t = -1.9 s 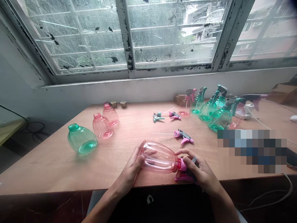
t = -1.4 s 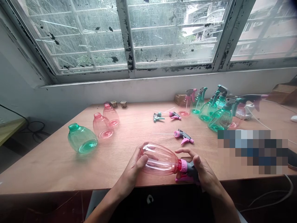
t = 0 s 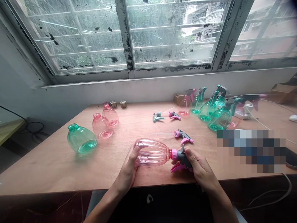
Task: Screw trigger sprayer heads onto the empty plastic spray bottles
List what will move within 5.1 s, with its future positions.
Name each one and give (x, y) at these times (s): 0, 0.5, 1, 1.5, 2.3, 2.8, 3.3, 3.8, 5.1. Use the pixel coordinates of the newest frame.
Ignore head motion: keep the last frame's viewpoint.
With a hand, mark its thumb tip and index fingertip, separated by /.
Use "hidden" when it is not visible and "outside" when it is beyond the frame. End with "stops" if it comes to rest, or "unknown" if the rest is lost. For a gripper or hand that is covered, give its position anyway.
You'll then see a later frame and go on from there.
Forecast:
pink translucent plastic bottle: (152, 152) (152, 152) (153, 152) (153, 153) (153, 153) (153, 153) (154, 155) (155, 155) (206, 143)
pink and gray trigger sprayer head: (181, 158) (181, 158) (182, 159) (182, 159) (182, 159) (183, 160) (184, 162) (184, 162) (221, 124)
left hand: (138, 144)/(148, 142) (141, 147)/(148, 141) (140, 145)/(147, 138) (140, 145)/(147, 138) (140, 146)/(149, 140) (141, 146)/(149, 142) (142, 147)/(150, 142) (143, 152)/(146, 142) (162, 172)/(162, 151)
right hand: (185, 148)/(176, 159) (185, 148)/(176, 161) (185, 149)/(177, 158) (186, 149)/(177, 158) (186, 149)/(177, 158) (186, 149)/(177, 155) (185, 150)/(176, 155) (184, 149)/(176, 155) (220, 123)/(225, 123)

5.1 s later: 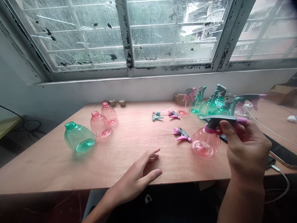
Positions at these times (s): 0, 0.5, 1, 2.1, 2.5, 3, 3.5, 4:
pink translucent plastic bottle: (206, 142) (202, 122) (199, 122) stops
pink and gray trigger sprayer head: (222, 123) (216, 106) (214, 105) stops
pink translucent plastic bottle: (101, 126) (101, 126) (101, 126) (134, 153) (130, 144) (135, 143) (139, 142) (138, 143)
pink and gray trigger sprayer head: (183, 134) (183, 134) (183, 134) (185, 139) (195, 133) (187, 136) (182, 136) (178, 137)
left hand: (160, 171)/(161, 150) (160, 171)/(163, 153) (157, 172)/(160, 151) (142, 157)/(132, 133) (134, 150)/(123, 127) (134, 149)/(133, 126) (141, 150)/(139, 132) (136, 149)/(142, 139)
right hand: (220, 122)/(225, 122) (213, 106)/(218, 106) unknown

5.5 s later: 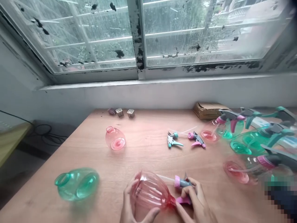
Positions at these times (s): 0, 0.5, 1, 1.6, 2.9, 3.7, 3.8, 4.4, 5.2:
pink translucent plastic bottle: (151, 191) (137, 188) (141, 188) outside outside outside outside outside outside
pink and gray trigger sprayer head: (186, 185) (208, 198) (201, 199) outside outside outside outside outside outside
left hand: (155, 203)/(139, 182) (139, 193)/(123, 182) (141, 200)/(124, 183) outside/(142, 207) outside/(150, 215) outside/(146, 206) outside/(145, 203) outside/(148, 198) outside/(148, 199)
right hand: (179, 197)/(181, 201) (203, 201)/(214, 210) (197, 202)/(207, 215) outside outside outside outside outside outside

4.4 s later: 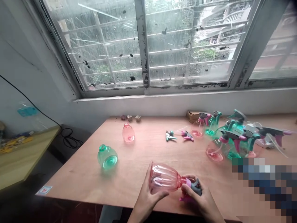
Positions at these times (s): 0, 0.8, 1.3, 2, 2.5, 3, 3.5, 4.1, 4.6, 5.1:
pink and gray trigger sprayer head: (194, 187) (197, 190) (197, 190) (198, 189) (199, 190) stops
left hand: (168, 195)/(152, 164) (167, 191)/(152, 165) (168, 193)/(154, 166) (170, 193)/(154, 165) (169, 193)/(156, 166) (168, 190)/(156, 166) (170, 192)/(154, 165) (166, 186)/(156, 165) stops

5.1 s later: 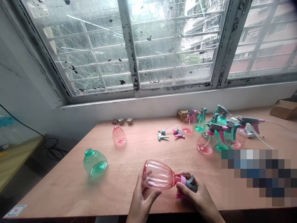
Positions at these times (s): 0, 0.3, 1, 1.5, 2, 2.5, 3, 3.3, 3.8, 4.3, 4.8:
left hand: (158, 186)/(146, 165) (158, 186)/(147, 165) (155, 181)/(146, 164) (155, 182)/(144, 171) (155, 182)/(146, 167) (150, 178)/(143, 172) (147, 177)/(144, 172) (150, 178)/(145, 166) (150, 178)/(146, 167) (152, 179)/(145, 169) (147, 180)/(143, 170)
right hand: (178, 182)/(177, 179) (179, 183)/(178, 178) (175, 183)/(176, 179) (174, 187)/(175, 182) (176, 183)/(176, 179) (175, 184)/(176, 179) (175, 186)/(176, 180) (177, 180)/(177, 176) (176, 182)/(176, 177) (174, 184)/(174, 179) (174, 188)/(175, 181)

